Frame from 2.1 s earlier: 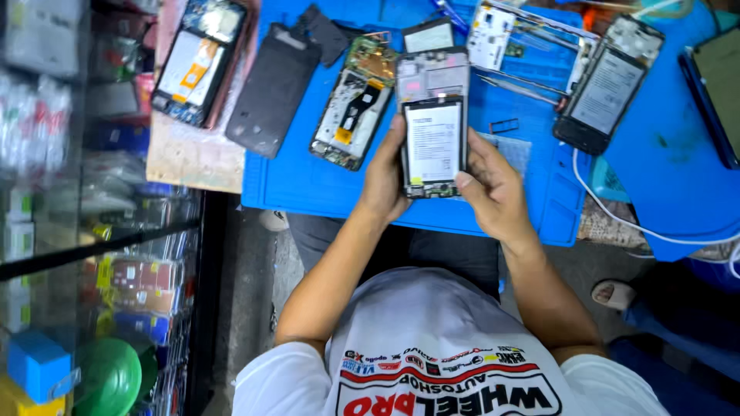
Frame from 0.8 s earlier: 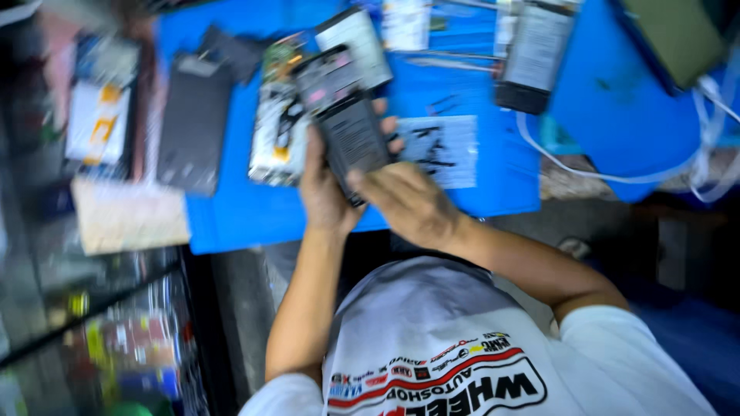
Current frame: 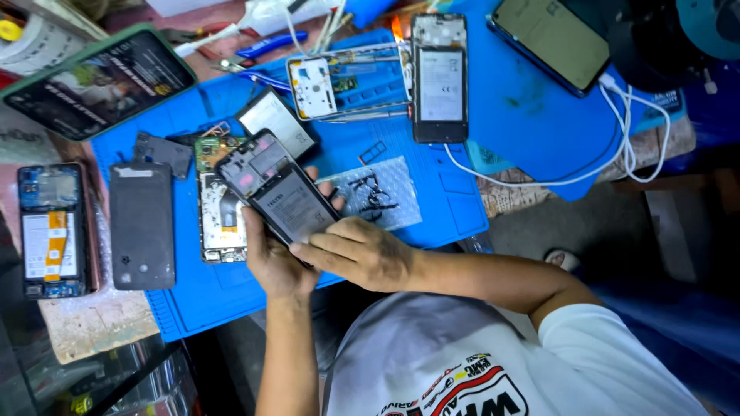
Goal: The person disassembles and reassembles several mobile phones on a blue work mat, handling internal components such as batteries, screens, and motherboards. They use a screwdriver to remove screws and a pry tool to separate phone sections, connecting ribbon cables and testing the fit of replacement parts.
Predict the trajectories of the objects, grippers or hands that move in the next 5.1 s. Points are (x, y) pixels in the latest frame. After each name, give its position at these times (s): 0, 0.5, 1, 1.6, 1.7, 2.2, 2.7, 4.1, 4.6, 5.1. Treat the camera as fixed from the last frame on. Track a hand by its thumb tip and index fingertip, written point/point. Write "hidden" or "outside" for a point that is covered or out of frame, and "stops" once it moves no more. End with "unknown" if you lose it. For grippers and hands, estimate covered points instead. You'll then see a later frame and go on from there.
opened Tecno phone with yellow sticker: (281, 192) (361, 178) (369, 178) (355, 173) (360, 172) (361, 163) (364, 174) (349, 208) (347, 207) (251, 263)
silver phone back cover with dark inside: (142, 225) (142, 225) (142, 225) (142, 225) (142, 225) (142, 225) (142, 225) (116, 224) (130, 245) (130, 245)
bubble wrap pouch with black writing: (368, 199) (368, 199) (368, 199) (368, 199) (368, 199) (368, 199) (368, 199) (368, 199) (368, 199) (302, 230)
left hand: (237, 208)/(282, 163) (322, 201)/(356, 148) (340, 189)/(369, 151) (331, 189)/(359, 154) (336, 184)/(362, 149) (339, 178)/(367, 147) (322, 227)/(299, 191) (82, 290)/(84, 245) (288, 262)/(230, 233) (250, 273)/(260, 243)
right hand: (323, 256)/(293, 240) (380, 250)/(380, 237) (388, 236)/(386, 225) (373, 236)/(371, 224) (377, 233)/(374, 223) (375, 229)/(373, 212) (370, 249)/(388, 173) (380, 261)/(362, 200) (362, 266)/(378, 197) (357, 217)/(361, 193)

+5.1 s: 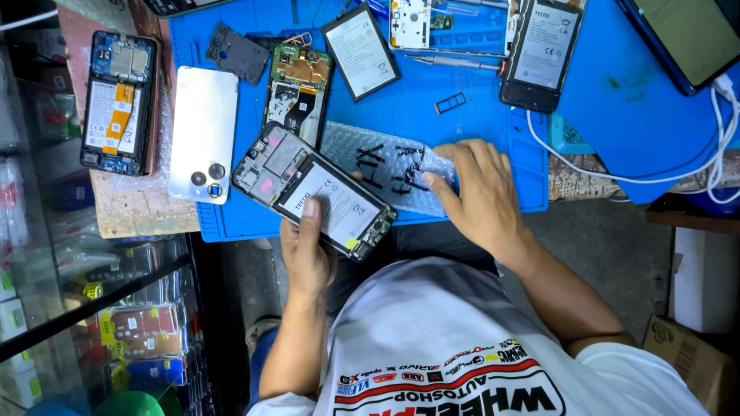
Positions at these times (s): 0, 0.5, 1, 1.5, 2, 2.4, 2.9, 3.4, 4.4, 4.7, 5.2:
opened Tecno phone with yellow sticker: (314, 193) (367, 192) (380, 191) (384, 192) (386, 188) (392, 181) (376, 172) (372, 163) (398, 152) (489, 111) (411, 113)
bubble wrap pouch with black writing: (387, 169) (406, 178) stops
silver screwdriver with red cap: (460, 62) (460, 62) (460, 62) (463, 44) (476, 59) stops
left hand: (313, 202)/(326, 175) (361, 194)/(387, 174) (378, 195)/(401, 178) (383, 198)/(404, 179) (378, 195)/(398, 174) (393, 202)/(402, 175) (366, 194)/(381, 157) (366, 192)/(383, 163) (443, 200)/(404, 148) (486, 184)/(415, 107) (419, 157)/(423, 107)
right hand: (429, 177)/(440, 152) (479, 103)/(514, 25) (501, 72)/(507, 12) (472, 42)/(475, 28) (432, 217)/(428, 191) (416, 242)/(421, 191) (418, 230)/(431, 179) (440, 196)/(446, 180) (447, 213)/(433, 140) (506, 188)/(467, 128) (443, 203)/(448, 134)

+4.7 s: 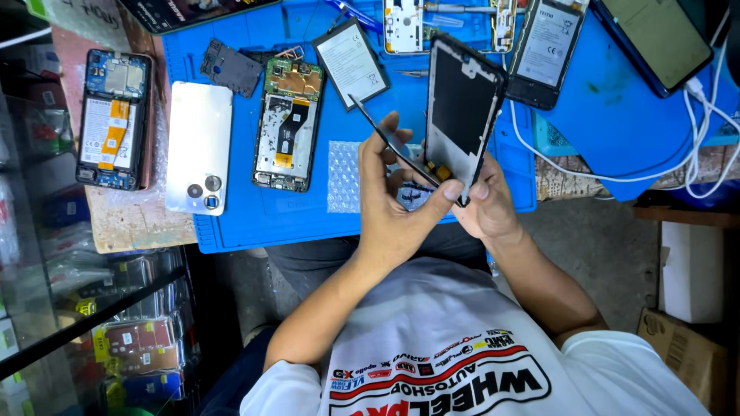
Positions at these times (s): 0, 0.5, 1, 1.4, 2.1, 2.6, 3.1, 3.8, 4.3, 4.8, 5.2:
opened Tecno phone with yellow sticker: (460, 116) (387, 118) (374, 141) (387, 137) (381, 128) (335, 133) (326, 139) (329, 137) (350, 136) (473, 68) (558, 57)
black Tecno phone chassis: (547, 46) (547, 46) (547, 46) (547, 46) (547, 46) (547, 46) (547, 46) (547, 46) (543, 31) (599, 126) (413, 172)
Tecno battery with white label: (547, 46) (547, 46) (547, 46) (547, 46) (547, 46) (547, 46) (547, 46) (547, 46) (539, 41) (583, 147) (416, 197)
left hand: (460, 185)/(391, 114) (394, 161)/(399, 114) (317, 148)/(389, 127) (338, 147)/(381, 127) (322, 124)/(386, 118) (307, 130)/(366, 113) (304, 135)/(361, 116) (326, 131)/(364, 114) (350, 131)/(365, 101) (494, 54)/(480, 31) (368, 181)/(425, 161)
right hand: (481, 188)/(444, 132) (422, 204)/(425, 139) (395, 191)/(397, 136) (372, 181)/(358, 139) (378, 193)/(371, 179) (385, 203)/(373, 186) (380, 210)/(368, 192) (490, 78)/(564, 46) (561, 48)/(590, 13) (610, 163)/(637, 124) (444, 213)/(462, 163)

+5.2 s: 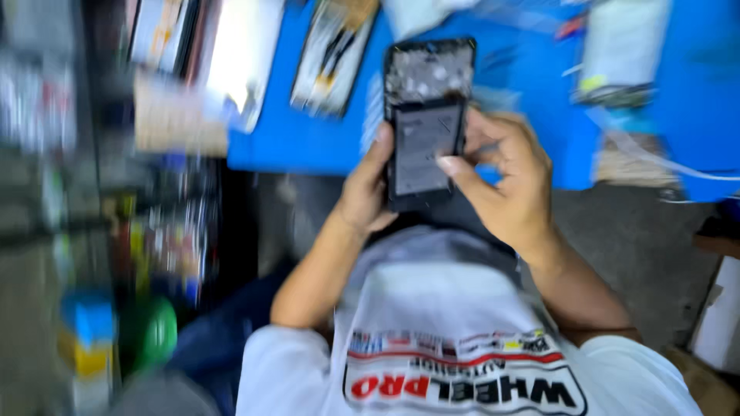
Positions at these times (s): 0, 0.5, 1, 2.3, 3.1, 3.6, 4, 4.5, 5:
black Tecno phone chassis: (427, 124) (310, 225) (333, 251) (332, 243) (335, 242) (336, 242) (336, 242) (335, 243) (330, 246)
Tecno battery with white label: (425, 148) (313, 233) (334, 255) hidden hidden hidden hidden hidden hidden
left hand: (383, 128)/(442, 121) (295, 221)/(334, 215) (316, 240)/(346, 244) (348, 248)/(327, 221) (348, 248)/(332, 223) (349, 246)/(335, 223) (348, 246)/(335, 224) (346, 246)/(332, 223) (339, 256)/(333, 230)
right hand: (452, 171)/(476, 122) (342, 260)/(334, 243) (352, 279)/(343, 261) (465, 155)/(467, 141) outside outside outside outside outside

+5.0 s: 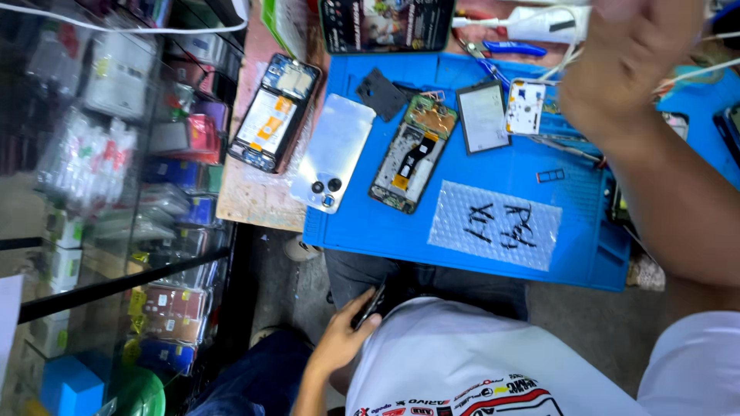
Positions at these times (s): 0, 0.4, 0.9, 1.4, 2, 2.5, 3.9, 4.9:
black Tecno phone chassis: (370, 306) (442, 182) (453, 169) (462, 168) (453, 166) (461, 168) (444, 161) (472, 176)
Tecno battery with white label: hidden (441, 198) (451, 179) (462, 179) (452, 168) (460, 172) (441, 162) (473, 184)
small flat metal pry tool: hidden (545, 174) (473, 223) (477, 213) (472, 205) (478, 212) (480, 199) (498, 223)
left hand: (376, 318)/(370, 289) (392, 180)/(462, 176) (411, 154)/(472, 150) (426, 154)/(481, 154) (419, 151)/(468, 148) (434, 156)/(473, 153) (415, 153)/(457, 144) (427, 179)/(501, 167)
right hand: (605, 17)/outside (553, 192)/(542, 178) (505, 232)/(490, 221) (511, 226)/(495, 214) (497, 217)/(486, 205) (510, 222)/(487, 207) (506, 204)/(497, 198) (510, 227)/(503, 251)

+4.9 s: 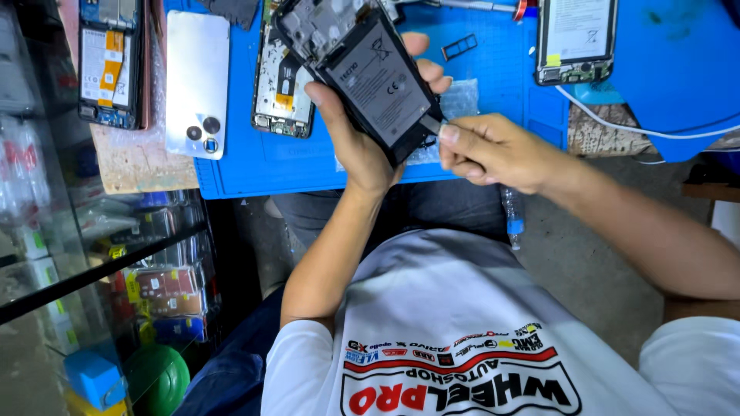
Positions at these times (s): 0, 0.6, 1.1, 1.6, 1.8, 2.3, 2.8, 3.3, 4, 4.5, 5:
black Tecno phone chassis: (364, 72) (401, 50) (418, 54) (409, 59) (425, 41) (470, 43) (528, 81) (303, 105) (375, 188) (553, 215) (586, 193)
Tecno battery with white label: (377, 83) (418, 63) (411, 64) (412, 64) (387, 74) (398, 80) (447, 90) (471, 61) stops
small flat metal pry tool: (431, 125) (452, 128) hidden hidden hidden (505, 102) (541, 144) (596, 84) hidden hidden hidden
left hand: (304, 92)/(402, 49) (337, 51)/(425, 25) (466, 99)/(348, 27) (443, 105)/(358, 34) (414, 102)/(373, 47) (399, 125)/(414, 79) (429, 134)/(404, 44) (296, 139)/(298, 93) (373, 206)/(362, 175) (426, 228)/(422, 208) (419, 197)/(420, 184)
right hand: (443, 127)/(447, 158) (460, 145)/(441, 143) (473, 134)/(481, 129) (465, 132)/(472, 117) (473, 132)/(502, 128) (516, 120)/(507, 121) (549, 162)/(530, 161) (628, 126)/(607, 110) (443, 243)/(447, 194) (555, 226)/(568, 215) (610, 209)/(611, 183)

